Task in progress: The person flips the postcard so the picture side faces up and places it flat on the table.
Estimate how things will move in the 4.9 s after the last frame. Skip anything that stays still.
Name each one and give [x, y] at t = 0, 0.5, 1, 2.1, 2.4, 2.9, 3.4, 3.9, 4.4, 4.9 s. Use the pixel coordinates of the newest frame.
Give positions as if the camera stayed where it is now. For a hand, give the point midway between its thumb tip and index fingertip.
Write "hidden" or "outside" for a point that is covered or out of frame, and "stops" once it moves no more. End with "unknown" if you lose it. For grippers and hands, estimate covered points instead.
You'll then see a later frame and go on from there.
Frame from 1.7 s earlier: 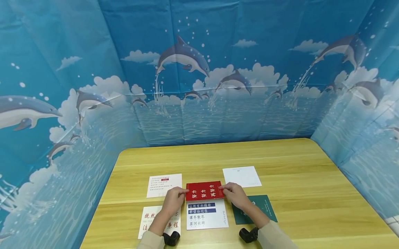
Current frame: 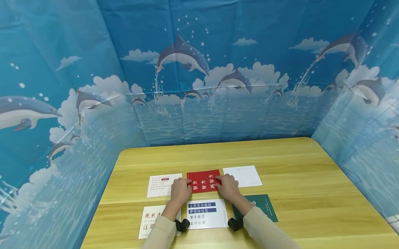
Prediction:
left hand: [197, 183] [196, 184] [196, 184] [221, 175] [228, 176] [232, 175] [233, 176] [231, 175] [234, 175] [235, 174]
right hand: [221, 182] [221, 182] [221, 182] [253, 175] [267, 173] stops

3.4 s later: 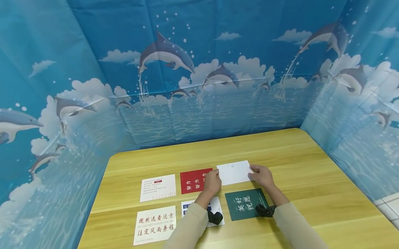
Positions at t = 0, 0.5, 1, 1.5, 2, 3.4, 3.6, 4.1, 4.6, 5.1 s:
red postcard with two text lines and white back: [234, 172] [234, 172] [234, 172] [236, 171] [238, 171] [242, 180] [243, 183] [243, 184] [242, 183] [239, 180]
left hand: [225, 173] [224, 172] [226, 172] [227, 171] [228, 172] [232, 183] [233, 186] [232, 187] [231, 185] [229, 180]
right hand: [257, 170] [256, 170] [257, 170] [258, 168] [258, 167] [267, 177] [267, 180] [268, 184] [267, 183] [264, 180]

